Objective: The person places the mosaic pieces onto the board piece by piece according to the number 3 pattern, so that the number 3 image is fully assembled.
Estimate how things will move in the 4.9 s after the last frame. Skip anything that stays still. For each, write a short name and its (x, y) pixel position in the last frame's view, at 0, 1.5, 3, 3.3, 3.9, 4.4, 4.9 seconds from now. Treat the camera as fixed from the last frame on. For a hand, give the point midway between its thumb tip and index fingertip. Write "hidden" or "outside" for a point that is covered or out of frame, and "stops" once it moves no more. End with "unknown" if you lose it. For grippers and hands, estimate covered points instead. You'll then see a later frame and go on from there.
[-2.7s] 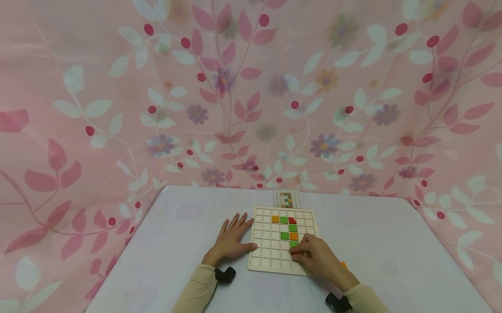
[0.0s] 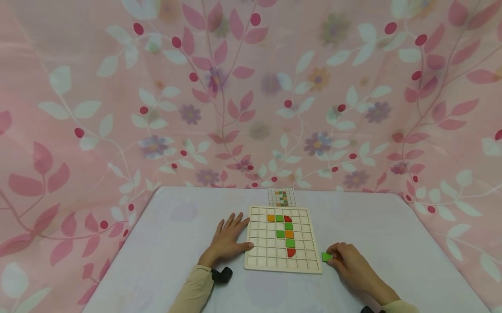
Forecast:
green square mosaic tile: (327, 257) (290, 248) (281, 252) stops
right hand: (327, 259) (290, 248) (280, 255) (279, 255) (282, 254) (322, 251) (346, 263)

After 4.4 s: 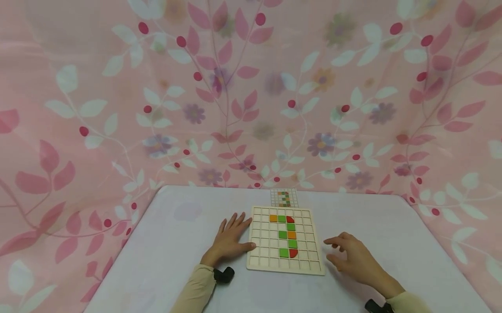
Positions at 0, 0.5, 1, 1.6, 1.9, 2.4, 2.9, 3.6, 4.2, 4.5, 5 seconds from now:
orange square mosaic tile: (341, 265) (341, 265) (341, 265) (341, 265) (339, 264) (333, 262) (319, 257) (295, 252) (278, 253) (274, 253) (272, 252)
right hand: (325, 252) (349, 265) (348, 274) (343, 269) (338, 267) (334, 265) (320, 260) (295, 253) (276, 254) stops

